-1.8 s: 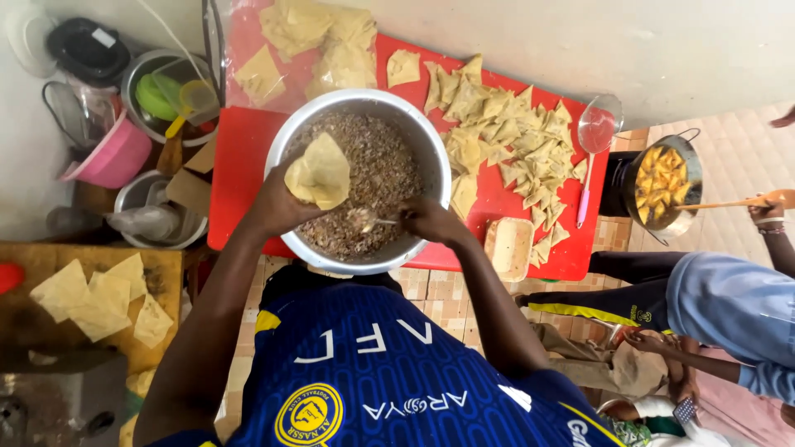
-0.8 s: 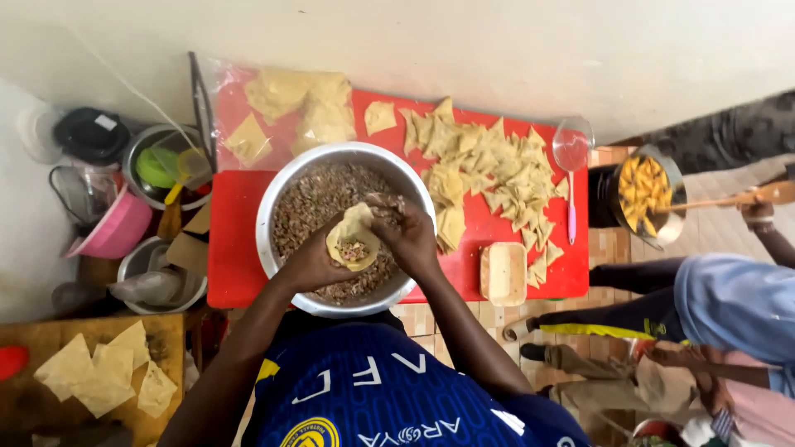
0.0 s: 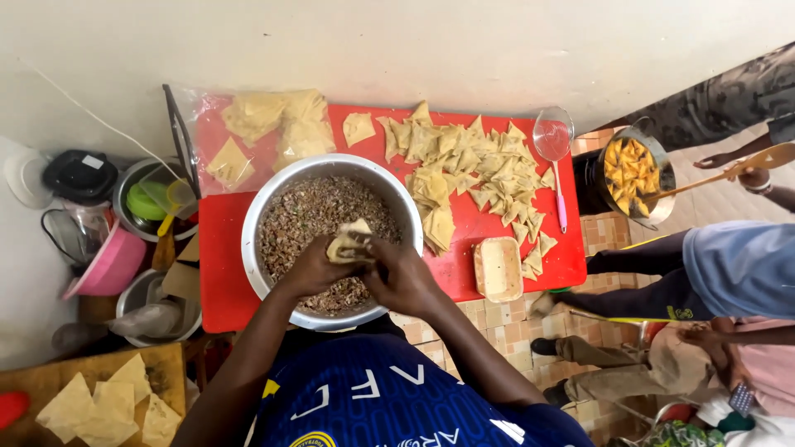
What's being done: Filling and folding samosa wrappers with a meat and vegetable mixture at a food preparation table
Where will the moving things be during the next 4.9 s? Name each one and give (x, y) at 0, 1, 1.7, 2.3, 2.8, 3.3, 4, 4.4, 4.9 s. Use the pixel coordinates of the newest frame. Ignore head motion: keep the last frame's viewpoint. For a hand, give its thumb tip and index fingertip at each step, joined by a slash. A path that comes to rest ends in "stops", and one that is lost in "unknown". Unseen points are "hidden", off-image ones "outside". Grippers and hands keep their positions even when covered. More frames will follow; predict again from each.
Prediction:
samosa wrapper: (350, 243) (442, 237) (461, 225) (457, 241) (430, 213) (476, 230) (566, 224) (560, 227) hidden
samosa wrapper: hidden hidden hidden hidden hidden hidden hidden (435, 222) (482, 186)
left hand: (367, 268)/(364, 259) (428, 239)/(428, 226) (448, 240)/(448, 218) (453, 262)/(456, 233) (419, 211)/(421, 207) (441, 236)/(441, 209) (440, 258)/(438, 254) (414, 262)/(413, 255) (405, 269)/(405, 255)
right hand: (368, 274)/(362, 257) (440, 250)/(457, 231) (483, 295)/(491, 281) (516, 255)/(529, 255) (429, 243)/(441, 244) (462, 249)/(486, 230) (540, 230)/(546, 219) (429, 245)/(434, 232) (473, 203)/(476, 202)

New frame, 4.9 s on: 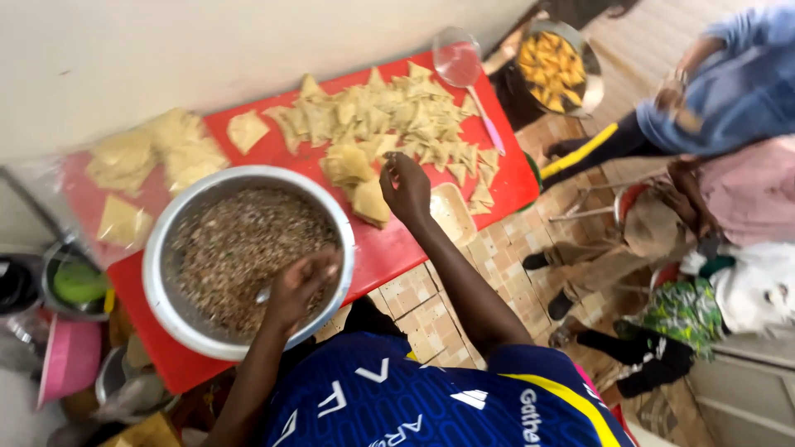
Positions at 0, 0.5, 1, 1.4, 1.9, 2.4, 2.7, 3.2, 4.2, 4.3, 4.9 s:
samosa wrapper: (386, 149) (313, 252) (287, 252) (293, 238) (288, 238) (261, 265) (240, 291) (193, 292) (188, 280) (191, 278) (228, 276)
metal spoon: (263, 296) (263, 296) (263, 296) (263, 296) (263, 296) hidden hidden hidden (298, 286) (289, 277) (261, 221)
left hand: (332, 268)/(331, 252) (303, 247)/(306, 233) (266, 252)/(258, 243) (306, 267)/(277, 218) (272, 245)/(268, 233) (270, 278)/(252, 233) (275, 302)/(245, 249) (243, 319)/(199, 260) (224, 299)/(184, 258) (219, 298)/(183, 262) (253, 295)/(223, 250)
right hand: (384, 170)/(386, 168) (322, 232)/(323, 216) (288, 242)/(296, 225) (304, 224)/(309, 212) (296, 229)/(301, 214) (264, 239)/(259, 226) (226, 246)/(221, 240) (289, 281)/(285, 271) (309, 273)/(313, 270) (305, 266)/(306, 262) (281, 231)/(288, 226)

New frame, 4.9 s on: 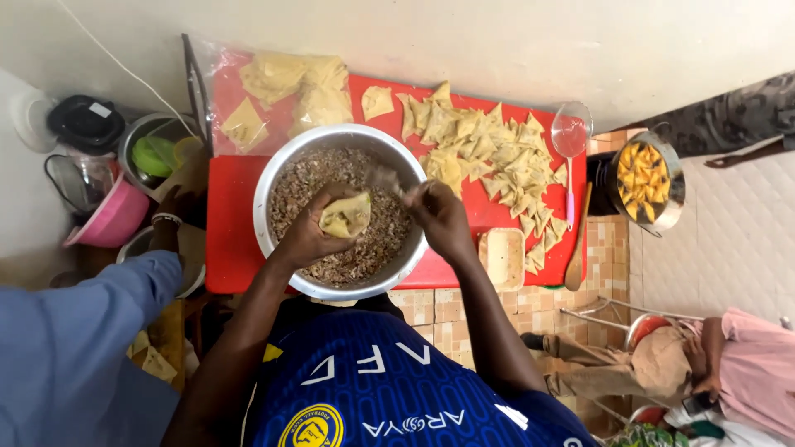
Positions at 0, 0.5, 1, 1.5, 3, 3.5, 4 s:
samosa wrapper: (345, 216) (362, 231) (376, 230) (379, 208) (449, 224) (442, 196) (439, 224)
left hand: (356, 242)/(352, 193) (369, 255)/(368, 208) (392, 261)/(390, 235) (395, 235)/(388, 206) (435, 221)/(438, 214) (444, 207)/(447, 186) (434, 236)/(437, 213)
right hand: (408, 201)/(413, 200) (370, 210)/(379, 206) (377, 203)/(390, 202) (396, 230)/(409, 229) (473, 233)/(481, 231) (485, 282)/(494, 271) (514, 245)/(528, 253)

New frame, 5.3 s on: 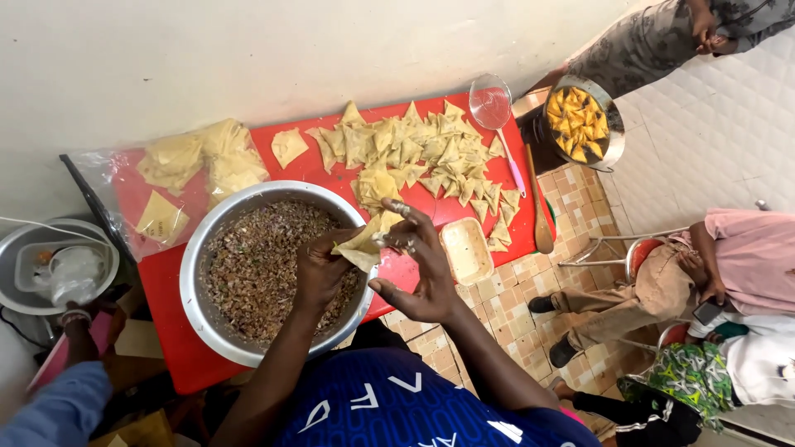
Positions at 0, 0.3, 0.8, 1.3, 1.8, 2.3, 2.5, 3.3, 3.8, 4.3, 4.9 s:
samosa wrapper: (366, 241) (358, 232) (436, 228) (462, 151) hidden hidden hidden hidden hidden hidden hidden
samosa wrapper: hidden hidden hidden hidden (396, 219) (360, 202) (362, 221) (311, 253) (224, 282) (208, 291) (272, 259)
metal spoon: hidden hidden hidden hidden (340, 274) (340, 274) (340, 274) (340, 274) (322, 287) (308, 297) (282, 254)
left hand: (366, 252)/(359, 232) (362, 238)/(357, 222) (446, 243)/(432, 238) (472, 182)/(475, 162) (369, 206)/(358, 189) (362, 226)/(362, 195) (362, 241)/(360, 214) (324, 280)/(315, 231) (261, 305)/(230, 261) (247, 305)/(212, 269) (297, 284)/(270, 235)
right hand: (369, 279)/(376, 241) (362, 257)/(373, 249) (439, 240)/(454, 222) (450, 245)/(449, 240) (406, 229)/(406, 227) (405, 197)/(408, 184) (375, 217)/(383, 205) (320, 229)/(324, 225) (331, 283)/(337, 287) (327, 299)/(330, 297) (310, 258)/(304, 265)

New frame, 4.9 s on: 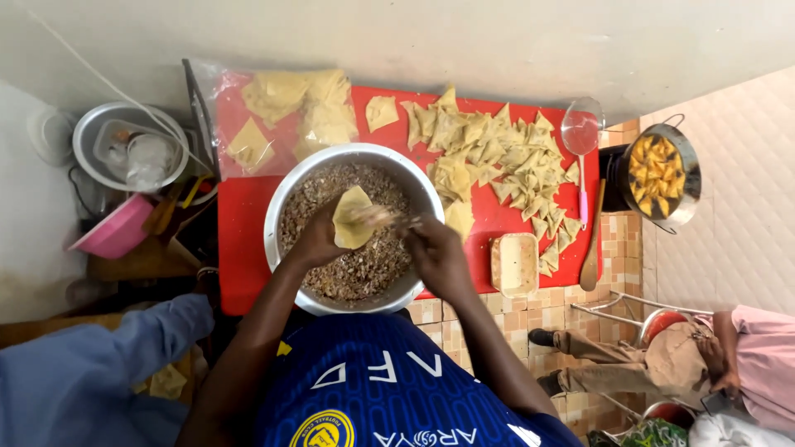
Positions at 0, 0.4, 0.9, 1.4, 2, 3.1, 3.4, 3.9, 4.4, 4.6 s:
samosa wrapper: (353, 217) (356, 233) (369, 209) (378, 229) (395, 235) (436, 229) (436, 246) (476, 218) (482, 225) (495, 223)
left hand: (370, 249)/(356, 194) (361, 269)/(363, 215) (387, 242)/(380, 230) (389, 246)/(388, 242) (390, 219)/(409, 195) (433, 243)/(443, 219) (435, 258)/(443, 228) (460, 236)/(461, 220) (498, 242)/(495, 223) (501, 231)/(495, 223)
right hand: (402, 231)/(394, 235) (378, 239)/(384, 225) (398, 251)/(400, 256) (392, 239)/(399, 230) (396, 242)/(408, 230) (490, 285)/(497, 280) (511, 261)/(530, 272) (462, 242)/(485, 219) (479, 236)/(501, 223) (512, 256)/(533, 239)

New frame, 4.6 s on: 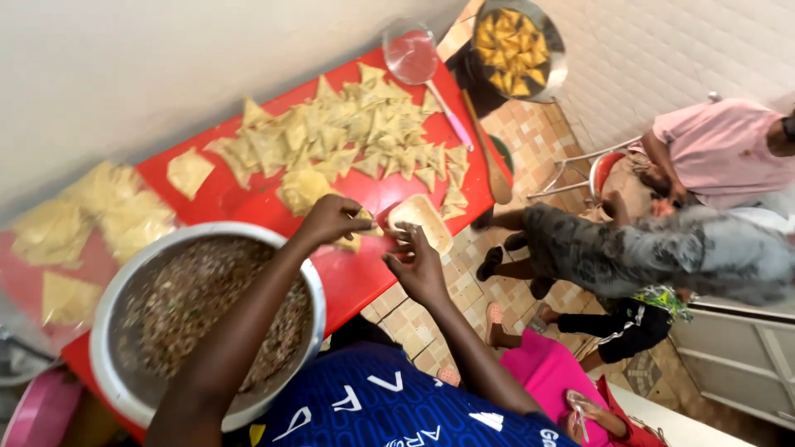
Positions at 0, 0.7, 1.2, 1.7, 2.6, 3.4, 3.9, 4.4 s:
samosa wrapper: hidden (338, 222) (357, 204) (266, 289) (166, 349) (156, 402) (99, 426) (101, 426)
left hand: (372, 228)/(366, 220) (366, 170)/(365, 145) (266, 284)/(266, 271) (270, 308)/(262, 270) (189, 337)/(176, 339) (203, 413)/(149, 345) (160, 434)/(82, 396) (157, 429)/(78, 393)
right hand: (385, 256)/(398, 226) (353, 249)/(349, 226) (355, 203)/(353, 191) (276, 278)/(280, 259) (157, 367)/(169, 356) (110, 380)/(113, 374) (276, 318)/(279, 315) (274, 340)/(270, 331)

